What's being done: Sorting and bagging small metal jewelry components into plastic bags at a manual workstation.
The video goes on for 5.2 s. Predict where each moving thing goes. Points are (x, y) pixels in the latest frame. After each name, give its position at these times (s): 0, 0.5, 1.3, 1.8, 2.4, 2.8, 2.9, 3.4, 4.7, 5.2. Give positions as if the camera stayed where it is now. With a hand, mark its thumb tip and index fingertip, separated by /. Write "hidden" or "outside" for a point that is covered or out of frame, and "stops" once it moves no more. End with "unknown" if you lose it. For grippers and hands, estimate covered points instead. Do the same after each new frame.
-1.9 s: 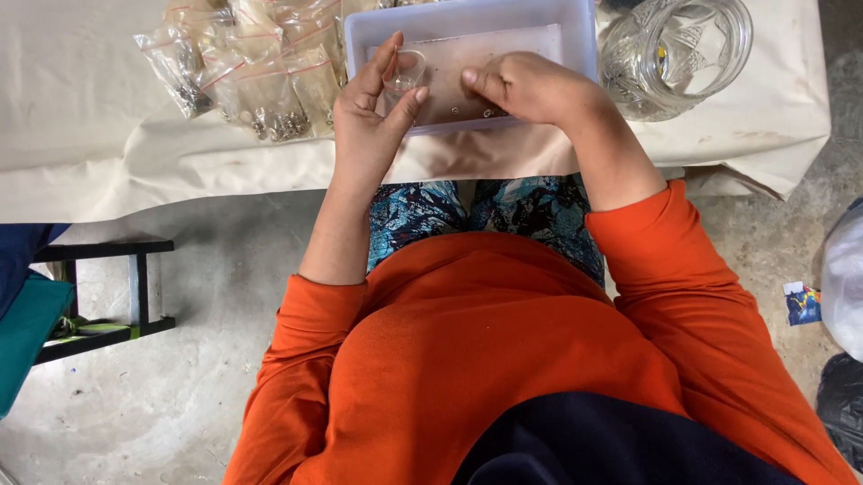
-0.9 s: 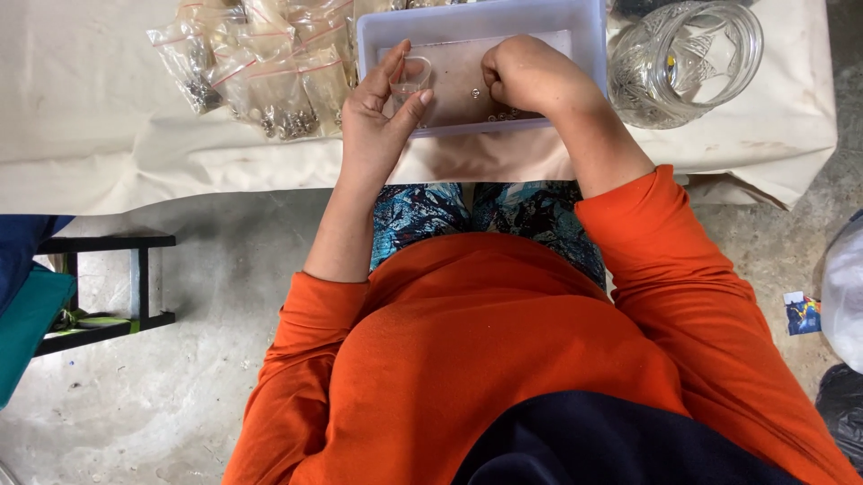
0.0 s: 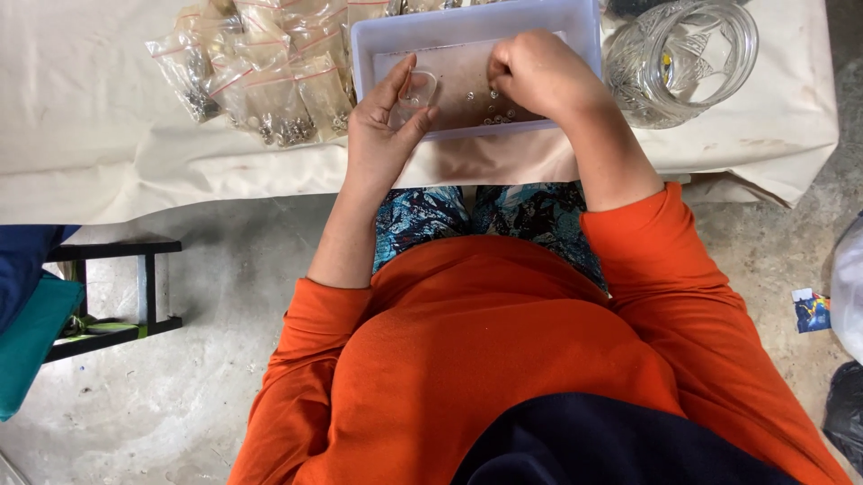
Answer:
left hand: (433, 110)/(409, 57) (436, 112)/(412, 58) (429, 104)/(404, 54) (437, 110)/(414, 59) (437, 114)/(417, 61) (440, 114)/(419, 62) (441, 113)/(418, 62) (439, 112)/(418, 62) (438, 112)/(416, 61) (446, 109)/(428, 54)
right hand: (500, 79)/(497, 89) (511, 86)/(518, 95) (480, 118)/(464, 94) (494, 73)/(485, 80) (426, 77)/(426, 79) (494, 80)/(482, 76) (500, 89)/(492, 89) (477, 57)/(494, 67) (487, 80)/(490, 86) (445, 74)/(444, 56)

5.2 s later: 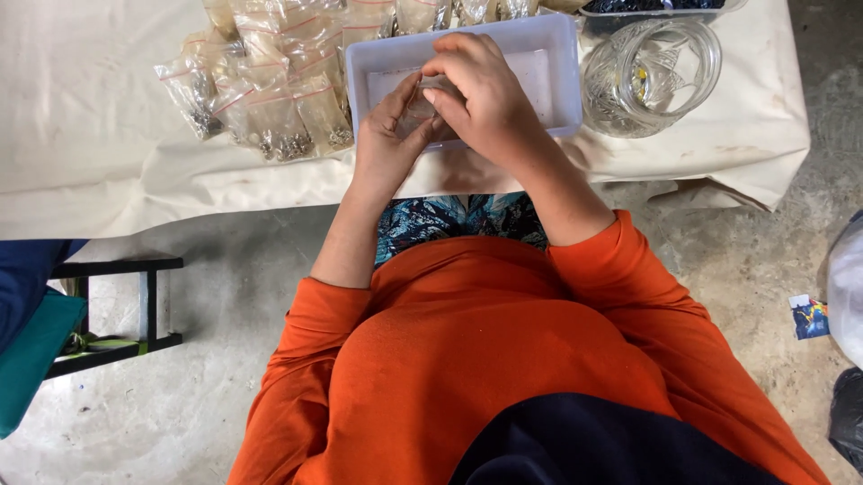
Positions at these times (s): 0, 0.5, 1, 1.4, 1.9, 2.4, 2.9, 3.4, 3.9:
small clear zip bag with red seal line: (421, 105) (401, 83) (395, 77) (405, 84) (406, 87) (411, 92) (435, 89) (421, 88) (421, 104)
left hand: (436, 122)/(418, 72) (421, 105)/(396, 55) (416, 102)/(393, 51) (427, 109)/(407, 61) (432, 120)/(414, 64) (432, 122)/(428, 70) (455, 130)/(430, 65) (427, 119)/(448, 85) (388, 104)/(454, 113)
right hand: (432, 88)/(431, 72) (409, 216)/(430, 208) (487, 93)/(481, 85) (500, 126)/(510, 120) (485, 95)/(487, 95) (431, 86)/(433, 76) (451, 73)/(456, 85) (461, 54)/(450, 37) (423, 106)/(424, 94)

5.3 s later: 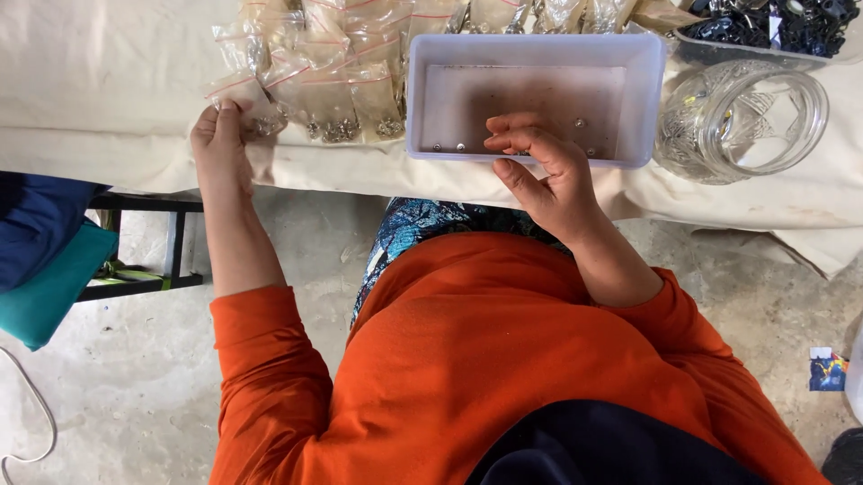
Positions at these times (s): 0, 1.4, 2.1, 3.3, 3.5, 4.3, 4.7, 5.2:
small clear zip bag with red seal line: (249, 105) (265, 95) stops
small yellowish zip bag with red seal line: hidden (385, 72) (475, 136) (483, 233) (486, 236) (477, 132) (510, 101) (516, 93)
pinch of small silver jewelry rings: hidden hidden hidden (535, 148) (549, 127) (565, 109) (557, 80) hidden
left hand: (230, 103)/(247, 109) (402, 82)/(392, 80) (495, 158)/(495, 133) (479, 256)/(507, 220) (484, 263)/(512, 219) (487, 164)/(493, 97) (526, 125)/(526, 68) (533, 117)/(538, 59)
right hand: (493, 160)/(487, 143) (527, 125)/(522, 98) (499, 149)/(506, 126) (543, 157)/(528, 152) (531, 147)/(560, 111) (563, 111)/(566, 104) (552, 84)/(565, 78) (537, 82)/(540, 82)

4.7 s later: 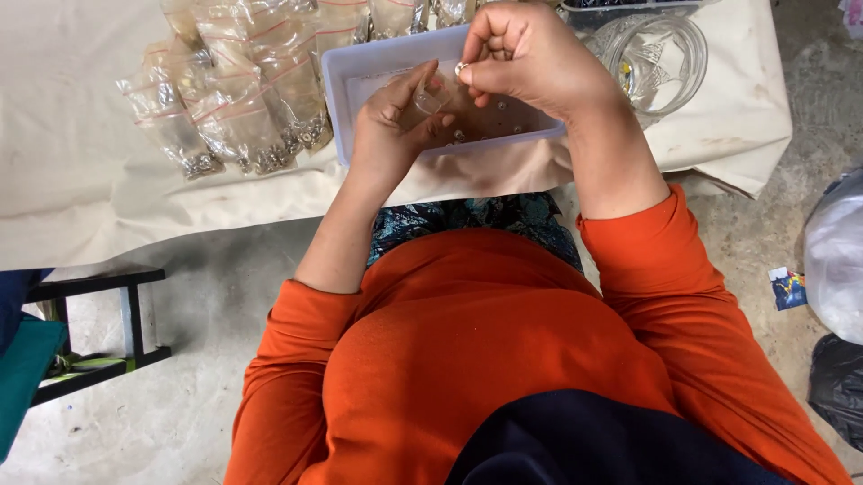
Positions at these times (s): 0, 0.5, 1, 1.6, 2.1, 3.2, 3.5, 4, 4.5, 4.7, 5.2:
small yellowish zip bag with red seal line: (427, 98) (429, 89) (425, 92) (423, 87) (408, 87) (360, 94) (375, 94) (378, 95) (401, 89) (415, 84) (393, 79)
left hand: (449, 118)/(434, 65) (451, 109)/(440, 53) (452, 109)/(438, 56) (443, 103)/(429, 53) (427, 102)/(409, 55) (374, 97)/(351, 49) (388, 95)/(366, 48) (391, 97)/(369, 52) (421, 102)/(396, 51) (432, 103)/(413, 49) (413, 92)/(388, 42)
right hand: (458, 73)/(468, 65) (441, 73)/(444, 73) (437, 75)/(439, 72) (462, 64)/(461, 67) (516, 102)/(515, 114) (452, 136)/(454, 152) (486, 132)/(497, 127) (512, 127)/(516, 132) (506, 119)/(502, 120) (493, 87)/(481, 89) (437, 134)/(440, 127)

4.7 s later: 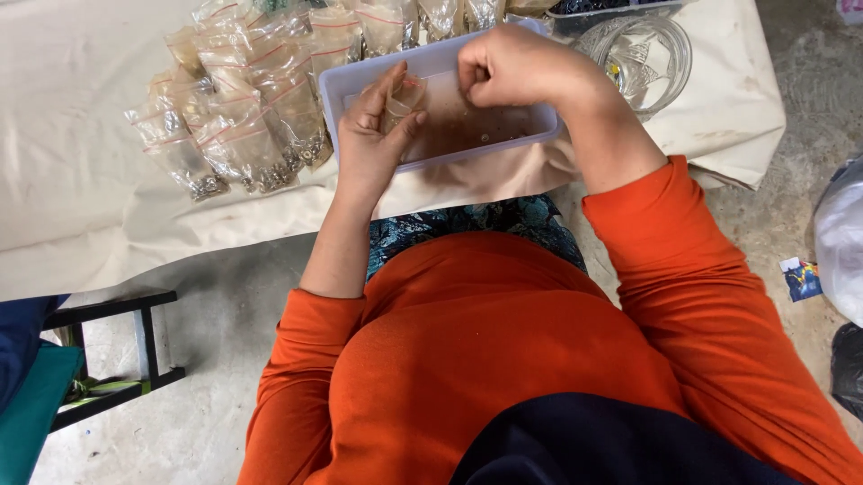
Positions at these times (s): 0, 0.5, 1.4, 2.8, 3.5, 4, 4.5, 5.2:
small yellowish zip bag with red seal line: (405, 98) (384, 95) (388, 97) (418, 109) (400, 106) (408, 110) (400, 109) (401, 107)
left hand: (423, 116)/(401, 66) (403, 106)/(377, 61) (405, 107)/(384, 62) (436, 120)/(417, 74) (417, 115)/(396, 71) (430, 132)/(397, 70) (420, 124)/(382, 61) (419, 123)/(383, 61)
right hand: (481, 96)/(470, 99) (430, 145)/(433, 138) (500, 133)/(496, 139) (498, 122)/(501, 127) (500, 131)/(497, 137) (435, 84)/(438, 83) (459, 150)/(489, 141) (515, 142)/(516, 141)

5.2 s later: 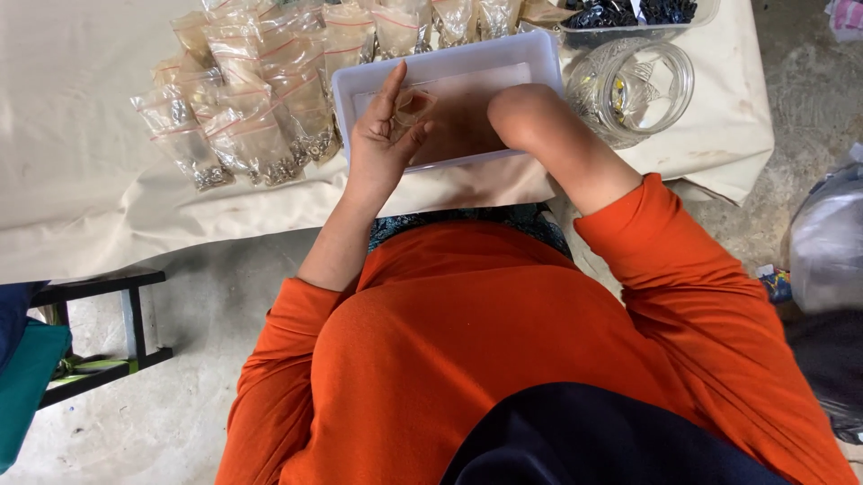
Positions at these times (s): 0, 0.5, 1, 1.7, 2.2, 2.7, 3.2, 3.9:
left hand: (431, 126)/(400, 64) (432, 126)/(403, 66) (431, 127)/(402, 68) (440, 138)/(417, 77) (437, 141)/(426, 94) (430, 139)/(407, 77) (432, 138)/(410, 77) (426, 131)/(400, 69)
right hand: (519, 145)/(520, 144) (515, 136)/(514, 142) (506, 128)/(495, 134) (495, 109)/(507, 118) (500, 111)/(511, 124) (531, 111)/(531, 130) (518, 128)/(508, 138) (473, 150)/(470, 148)

